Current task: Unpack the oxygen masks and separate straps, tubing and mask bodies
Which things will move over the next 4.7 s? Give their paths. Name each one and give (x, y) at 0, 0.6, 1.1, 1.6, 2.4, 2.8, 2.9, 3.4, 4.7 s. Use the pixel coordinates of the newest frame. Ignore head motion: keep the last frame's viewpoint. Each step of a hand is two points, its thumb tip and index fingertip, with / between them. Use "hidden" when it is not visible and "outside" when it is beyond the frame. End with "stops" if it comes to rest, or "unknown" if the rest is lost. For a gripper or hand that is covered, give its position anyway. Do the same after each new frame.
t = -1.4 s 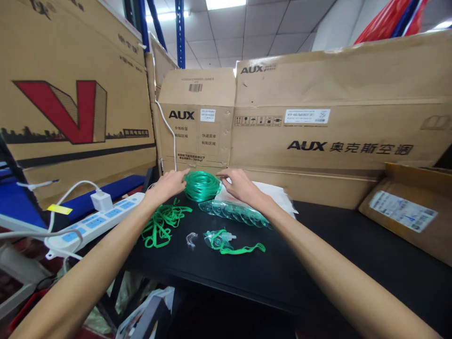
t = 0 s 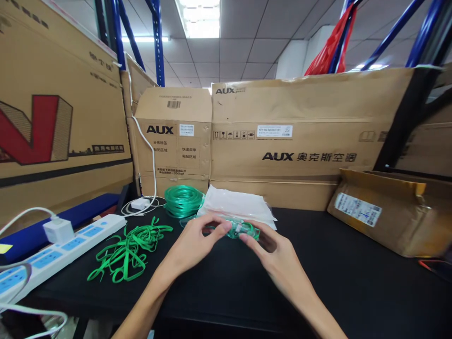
clear oxygen mask body: (235, 227) (239, 232) (246, 237) (250, 236) (253, 236) (256, 238) (255, 238) (257, 238) (265, 249)
green elastic strap: (240, 232) (242, 240) (246, 249) (236, 249) (245, 259) (245, 262) (245, 263) (246, 263) (248, 277)
left hand: (234, 224)/(234, 228) (237, 228)/(246, 229) (248, 244)/(254, 242) (248, 247)/(247, 259) (248, 242)/(247, 241) (243, 246)/(246, 248) (243, 244)/(244, 248) (242, 247)/(240, 255) (257, 301)/(248, 262)
right hand: (242, 233)/(240, 220) (241, 235)/(239, 216) (244, 238)/(239, 221) (241, 235)/(242, 238) (250, 235)/(245, 231) (248, 246)/(247, 239) (246, 247)/(246, 238) (252, 238)/(249, 231) (254, 251)/(255, 249)

